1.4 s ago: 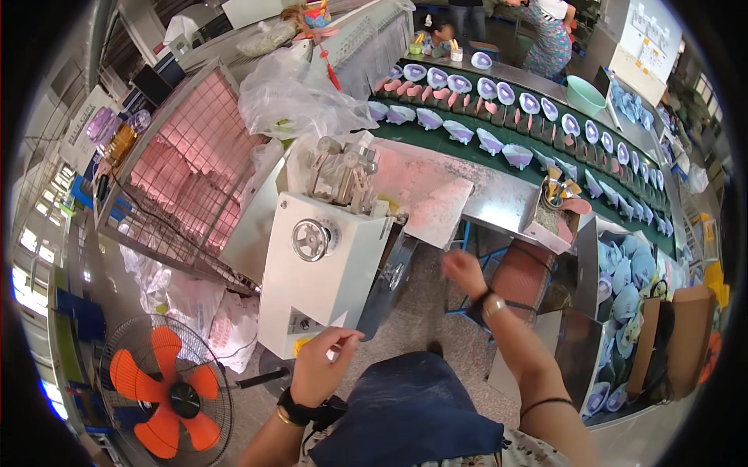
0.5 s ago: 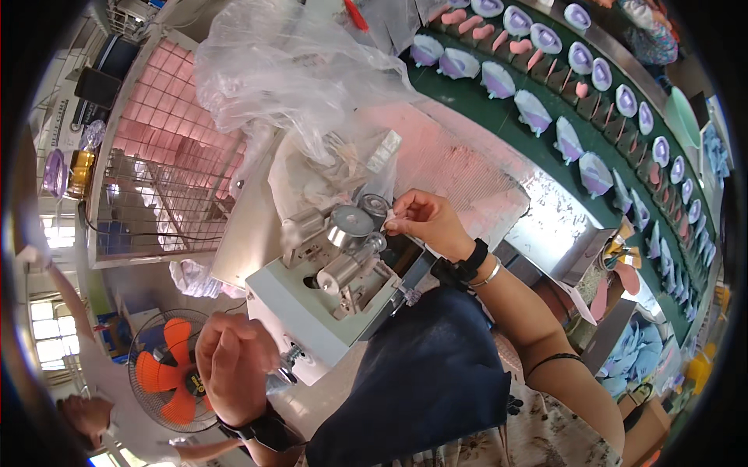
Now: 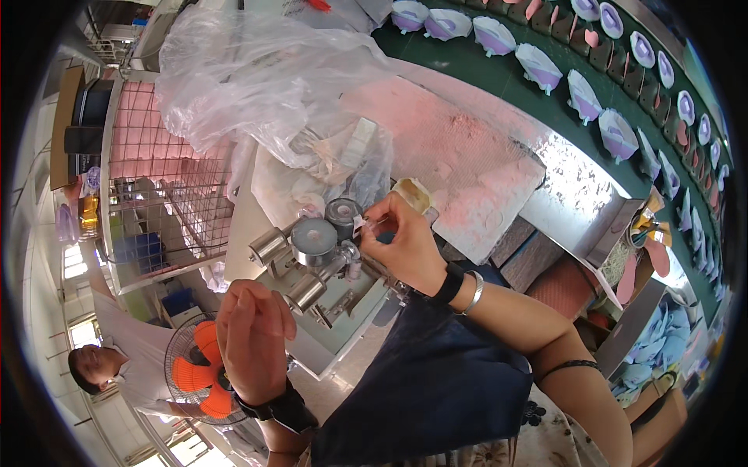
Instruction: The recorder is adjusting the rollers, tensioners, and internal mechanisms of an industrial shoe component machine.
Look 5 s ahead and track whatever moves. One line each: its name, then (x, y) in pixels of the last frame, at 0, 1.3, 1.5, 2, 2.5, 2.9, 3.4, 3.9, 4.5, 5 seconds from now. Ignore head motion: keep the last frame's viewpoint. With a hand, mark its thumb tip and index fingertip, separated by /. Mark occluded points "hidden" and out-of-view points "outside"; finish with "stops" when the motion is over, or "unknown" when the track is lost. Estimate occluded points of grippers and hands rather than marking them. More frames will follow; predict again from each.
left hand: (236, 293)/(266, 294) (363, 224)/(367, 216) (378, 227)/(384, 218) (297, 290)/(299, 260) (242, 316)/(249, 294) (255, 309)/(265, 290) (273, 303)/(282, 283) (283, 304)/(290, 283) (297, 303)/(302, 283) (333, 284)/(341, 263)
right hand: (362, 234)/(372, 219) (427, 247)/(428, 239) (447, 239)/(447, 228) (362, 244)/(364, 236) (357, 247)/(363, 238) (371, 259)/(378, 248) (376, 258)/(379, 255) (358, 251)/(357, 245) (376, 260)/(374, 261) (451, 220)/(450, 243)

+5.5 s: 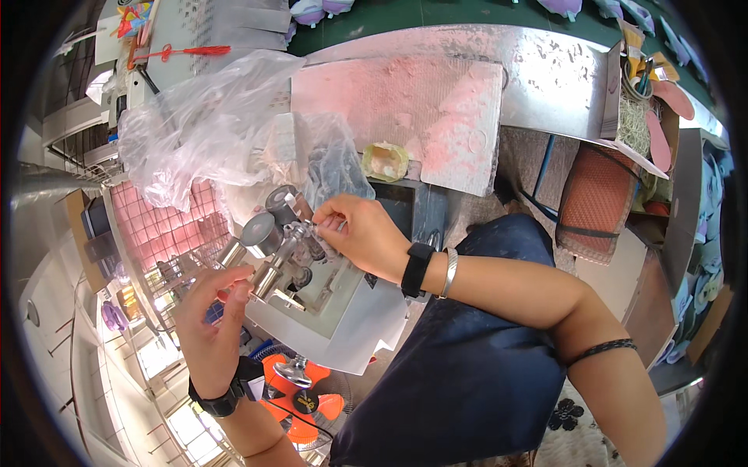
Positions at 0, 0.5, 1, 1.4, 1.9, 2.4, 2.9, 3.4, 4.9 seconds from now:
left hand: (244, 287)/(244, 273) (246, 349)/(242, 333) (262, 362)/(262, 349) (264, 361)/(266, 345) (263, 354)/(263, 345) (242, 359)/(240, 342) (265, 328)/(264, 309) (269, 373)/(271, 358) (283, 362)/(288, 351)
right hand: (323, 228)/(322, 221) (323, 211)/(331, 210) (328, 194)/(337, 185) (332, 197)/(343, 185) (340, 191)/(351, 186) (332, 207)/(336, 196) (332, 222)/(324, 212) (359, 222)/(321, 214) (341, 220)/(340, 206)

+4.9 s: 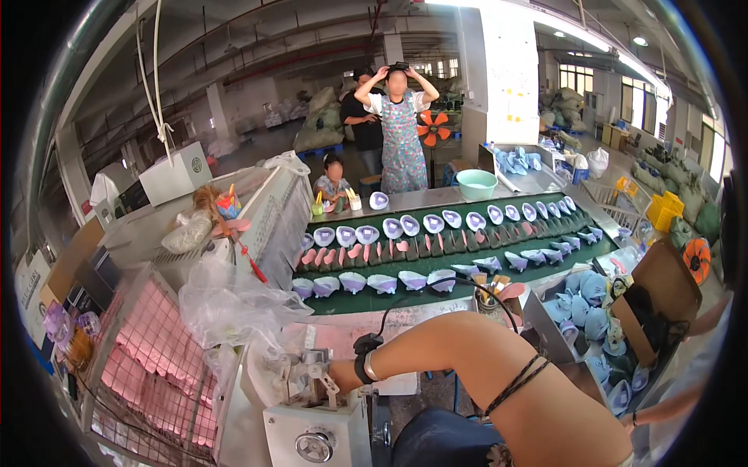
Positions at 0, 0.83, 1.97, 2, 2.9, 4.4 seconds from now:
right hand: (330, 395)/(329, 389) (334, 374)/(335, 373) (344, 382)/(334, 374) (344, 385)/(334, 376) (328, 383)/(329, 372) (338, 375)/(334, 373)

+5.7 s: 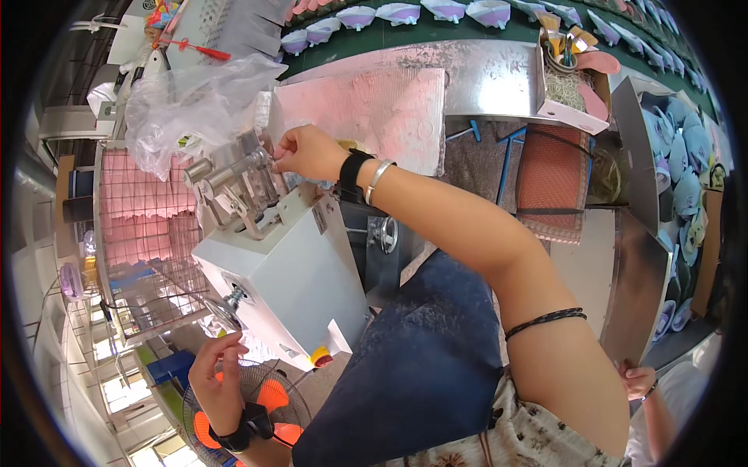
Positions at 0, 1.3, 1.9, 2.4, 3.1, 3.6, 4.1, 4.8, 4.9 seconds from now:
left hand: (234, 349)/(237, 338) (235, 351)/(236, 340) (217, 348)/(219, 340) (206, 325)/(210, 319) (186, 258)/(193, 260) (206, 201)/(233, 218) (229, 182)/(255, 190) (228, 184)/(253, 194) (229, 186)/(251, 195)
right hand: (276, 170)/(282, 161) (278, 170)/(280, 169) (287, 166)/(286, 171) (310, 104)/(309, 109) (306, 136)/(308, 135) (292, 163)/(275, 150) (283, 217)/(248, 171) (290, 178)/(266, 155) (274, 171)/(264, 159)

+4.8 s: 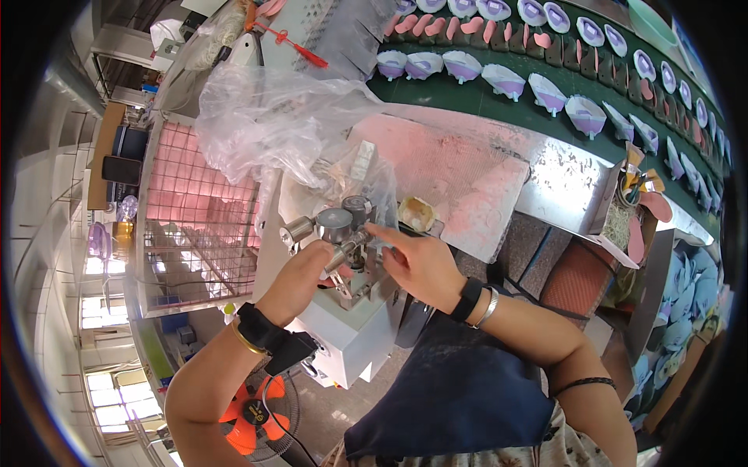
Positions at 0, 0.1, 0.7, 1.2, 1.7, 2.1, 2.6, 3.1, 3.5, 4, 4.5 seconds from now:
right hand: (387, 260)/(370, 230) (376, 252)/(368, 235) (378, 228)/(383, 232) (534, 144)/(528, 144) (374, 253)/(359, 234) (385, 263)/(368, 238) (386, 282)/(357, 252) (390, 247)/(387, 240) (358, 224)/(379, 250) (371, 233)/(376, 243) (373, 242)/(380, 245)

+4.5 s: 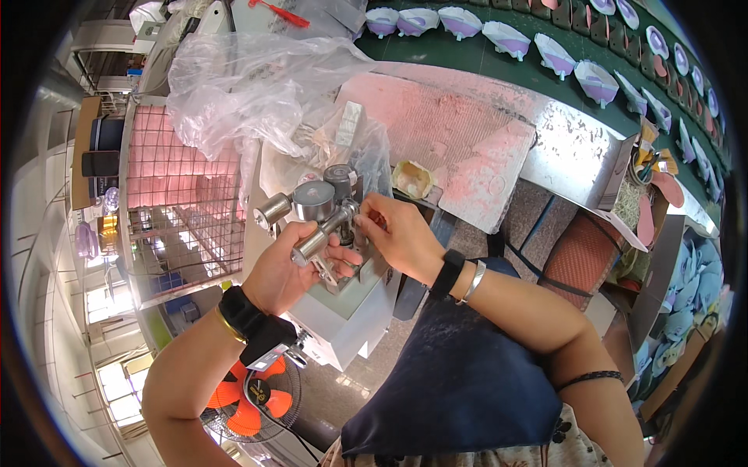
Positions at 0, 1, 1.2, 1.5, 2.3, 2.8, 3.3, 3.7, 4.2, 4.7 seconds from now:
left hand: (310, 222)/(336, 242) (314, 227)/(336, 245) (315, 229)/(333, 243) (315, 228)/(333, 245) (310, 224)/(334, 242) (310, 221)/(338, 241) (316, 217)/(340, 240) (331, 223)/(341, 244) (328, 221)/(341, 242) (319, 216)/(338, 244)
right hand: (361, 217)/(370, 220) (367, 213)/(355, 202) (367, 230)/(347, 208) (379, 258)/(359, 233) (350, 205)/(371, 226) (356, 204)/(362, 232) (363, 207)/(370, 220) (355, 214)/(380, 218) (361, 226)/(385, 232) (416, 171)/(414, 189)

